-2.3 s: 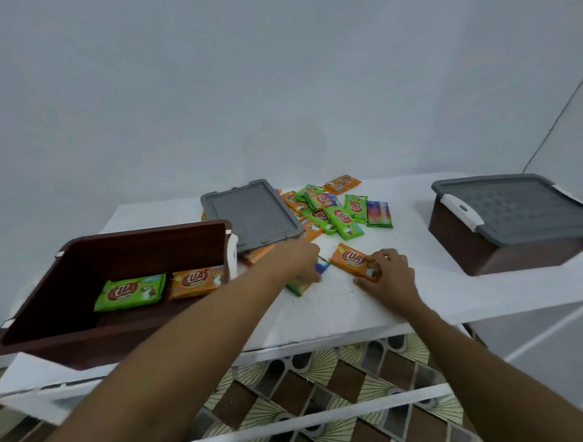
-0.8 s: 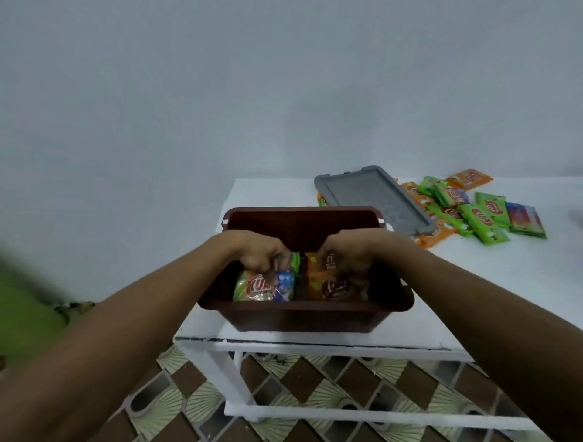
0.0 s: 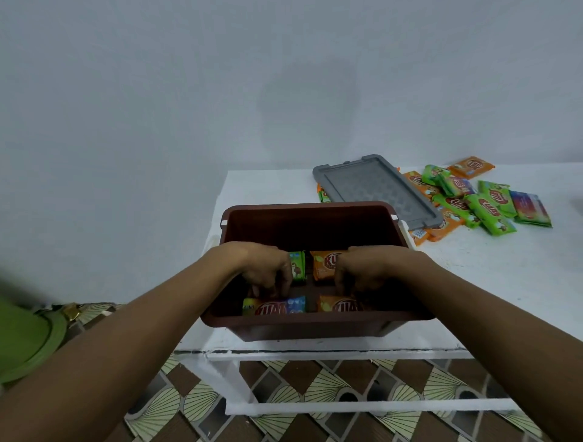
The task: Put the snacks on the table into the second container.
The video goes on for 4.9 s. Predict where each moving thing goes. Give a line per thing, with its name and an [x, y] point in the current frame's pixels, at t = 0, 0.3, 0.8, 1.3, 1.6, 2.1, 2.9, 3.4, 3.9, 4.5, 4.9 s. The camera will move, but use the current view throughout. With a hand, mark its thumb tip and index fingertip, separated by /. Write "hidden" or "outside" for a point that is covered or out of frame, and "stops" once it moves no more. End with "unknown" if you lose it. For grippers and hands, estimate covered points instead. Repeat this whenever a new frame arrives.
green snack packet: [490, 213] [490, 213] [490, 213] [492, 211] [489, 241] [493, 253] [488, 236] [401, 189] [284, 266] [285, 263] [285, 261]
green snack packet: [497, 198] [497, 198] [497, 198] [497, 198] [497, 198] [501, 203] [512, 258] [463, 203] [339, 254] [332, 259] [332, 258]
left hand: [272, 288]/[284, 294] [288, 274]/[293, 274] [369, 200]/[372, 203] [475, 212]/[469, 215] [482, 239]/[488, 207] [495, 265]/[485, 244] [494, 257]/[483, 213] [413, 216]/[406, 172] [280, 283]/[284, 251] [278, 268]/[296, 236] [278, 268]/[287, 237]
right hand: [352, 290]/[336, 292] [345, 273]/[342, 268] [448, 219]/[440, 216] [487, 231]/[514, 208] [509, 263]/[502, 221] [518, 229]/[506, 204] [532, 275]/[507, 239] [470, 226]/[459, 193] [341, 270]/[337, 238] [334, 266]/[322, 241] [338, 259]/[337, 248]

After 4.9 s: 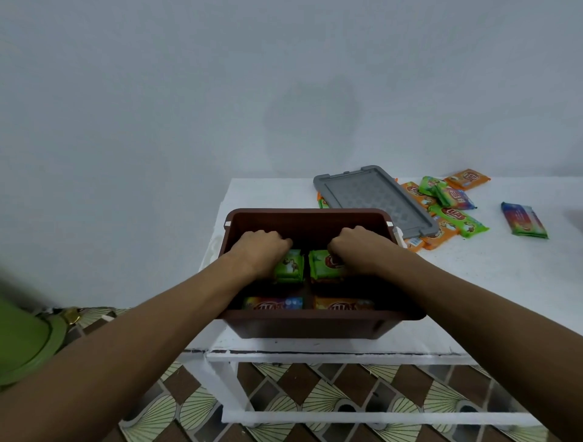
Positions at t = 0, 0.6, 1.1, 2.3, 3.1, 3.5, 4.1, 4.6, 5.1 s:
rainbow snack packet: [455, 198] [455, 198] [455, 198] [482, 189] [326, 223] [271, 297] [269, 302] stops
rainbow snack packet: [524, 220] [524, 220] [524, 220] [523, 230] [405, 205] [347, 299] stops
left hand: [278, 271]/[286, 242] [356, 228]/[345, 223] [475, 226]/[469, 217] [484, 211]/[478, 178] [340, 212]/[337, 216] [284, 296]/[283, 291] [284, 302]/[286, 295] [302, 264]/[306, 253] [447, 214]/[444, 205]
right hand: [336, 264]/[335, 253] [434, 216]/[427, 222] [523, 254]/[516, 233] [547, 234]/[561, 217] [401, 186]/[397, 174] [333, 285]/[322, 280] [333, 294]/[325, 292] [379, 246]/[372, 244] [473, 251]/[467, 224]

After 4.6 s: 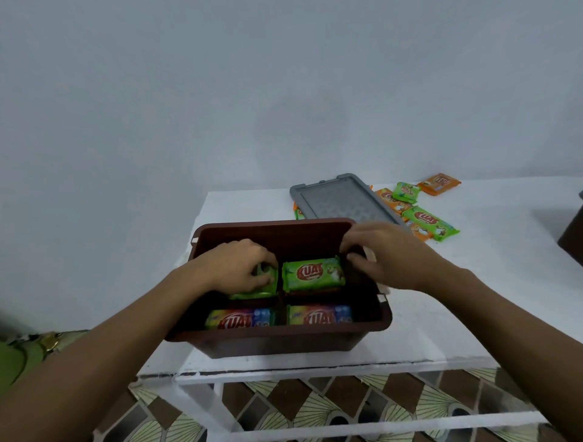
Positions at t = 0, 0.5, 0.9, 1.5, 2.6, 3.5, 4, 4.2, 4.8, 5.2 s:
green snack packet: [430, 222] [430, 222] [456, 234] [467, 235] [401, 209] [310, 266] [311, 266] [310, 266] [305, 269] [305, 269]
green snack packet: [406, 192] [406, 192] [406, 192] [413, 189] [345, 200] [261, 273] [255, 271] [256, 271] [260, 271] [260, 271]
left hand: [273, 277]/[278, 265] [414, 220]/[411, 211] [429, 221]/[419, 211] [416, 199]/[408, 184] [358, 226]/[351, 188] [249, 284]/[260, 263] [243, 277]/[256, 255] [245, 286]/[258, 250] [331, 223]/[331, 219] [425, 231]/[416, 225]
right hand: [347, 255]/[340, 253] [445, 254]/[439, 227] [469, 248]/[478, 243] [472, 244]/[484, 222] [409, 230]/[403, 197] [322, 272]/[322, 257] [321, 275]/[321, 254] [320, 274]/[324, 253] [415, 233]/[406, 229] [463, 236]/[454, 225]

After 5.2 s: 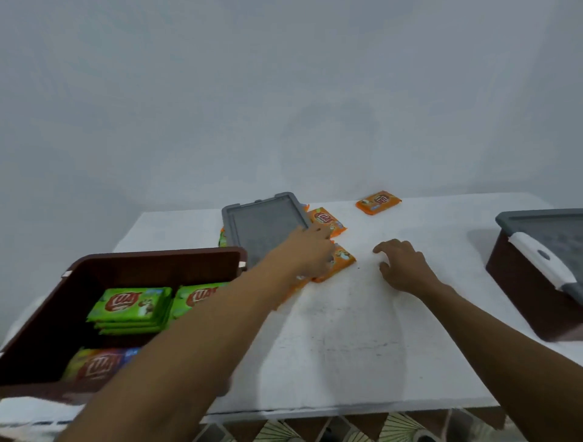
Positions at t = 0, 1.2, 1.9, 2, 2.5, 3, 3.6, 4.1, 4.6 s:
orange snack packet: [378, 202] [385, 237] [380, 248] [348, 244] [175, 329] [188, 355] stops
orange snack packet: [334, 262] [353, 264] [315, 233] [259, 251] [103, 345] [99, 357] stops
gray container lid: [269, 229] [269, 229] [269, 229] [269, 229] [269, 229] [269, 229] [269, 229] [273, 231] [394, 250]
left hand: [330, 259]/[326, 251] [364, 271]/[347, 245] [329, 244]/[319, 219] [281, 229]/[276, 237] [127, 334]/[128, 334] [109, 352]/[129, 342] [136, 320]/[167, 300] [208, 248]/[210, 250] [270, 220]/[271, 224]
right hand: [382, 262]/[376, 249] [381, 251]/[390, 235] [371, 221]/[352, 231] [338, 212]/[313, 229] [155, 327]/[154, 309] [173, 303]/[163, 300] [195, 307]/[168, 291] [288, 275]/[286, 261] [364, 280]/[372, 274]

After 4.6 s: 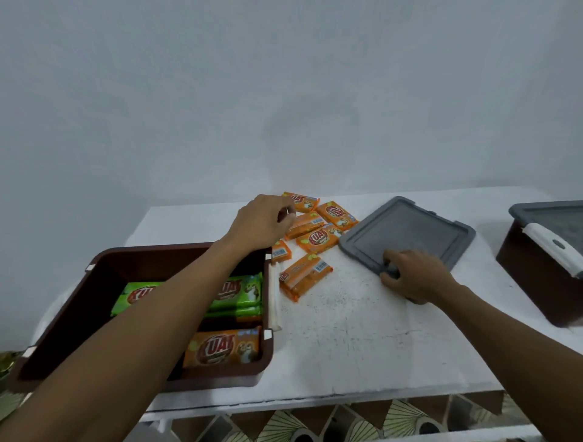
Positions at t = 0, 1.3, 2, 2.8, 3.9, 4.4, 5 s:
gray container lid: [407, 242] [425, 238] stops
orange snack packet: [280, 252] [269, 241] [217, 214] [147, 296] [159, 291] stops
orange snack packet: [319, 238] [324, 237] [305, 211] [212, 286] [226, 286] stops
rainbow snack packet: hidden hidden [255, 232] [255, 232] [255, 232] [255, 232] [259, 219]
orange snack packet: [304, 224] [304, 224] [304, 224] [304, 224] [304, 224] [304, 224] [291, 220]
left hand: [292, 213]/[294, 217] [286, 240]/[275, 238] [228, 199]/[230, 205] [158, 293]/[179, 278] [187, 251]/[182, 250] [250, 227]/[252, 217] [254, 224]/[260, 209]
right hand: [382, 272]/[390, 266] [323, 250]/[316, 233] [290, 193]/[295, 194] [193, 279]/[199, 258] [241, 244]/[241, 247] [311, 236]/[302, 228] [292, 221]/[290, 217]

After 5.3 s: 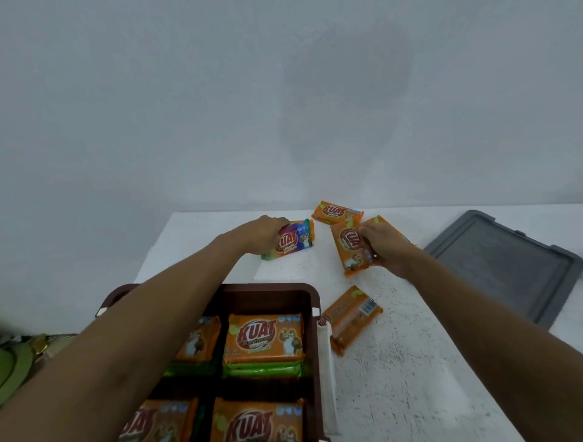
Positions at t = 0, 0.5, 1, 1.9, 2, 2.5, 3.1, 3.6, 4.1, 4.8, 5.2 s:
rainbow snack packet: [289, 240] [243, 213] [175, 369] [165, 391] [165, 392] [166, 393] [171, 386] [179, 401] stops
orange snack packet: [353, 246] [330, 238] [260, 397] [256, 408] [257, 409] [260, 409] [259, 410] [264, 414] stops
orange snack packet: [294, 229] [294, 229] [294, 229] [294, 229] [294, 229] [294, 229] [294, 229] [294, 229] [296, 231] [290, 223] [270, 204]
orange snack packet: [351, 317] [351, 317] [351, 317] [351, 317] [351, 317] [351, 317] [351, 317] [351, 317] [357, 273] [364, 247] [335, 228]
left hand: [284, 238]/[289, 226] [235, 206]/[240, 201] [174, 372]/[190, 364] [173, 409]/[157, 426] [170, 409]/[153, 430] [169, 415]/[163, 430] [169, 409]/[193, 397] [232, 291]/[240, 291] [292, 239]/[294, 227] [294, 239]/[296, 214] [267, 189]/[268, 200]
right hand: [359, 229]/[352, 240] [319, 228]/[315, 223] [234, 392]/[225, 370] [249, 403]/[251, 409] [250, 404]/[256, 414] [245, 406]/[260, 410] [245, 396]/[249, 399] [362, 296]/[336, 293] [356, 265]/[361, 267] [372, 234]/[367, 222] [348, 222]/[329, 217]

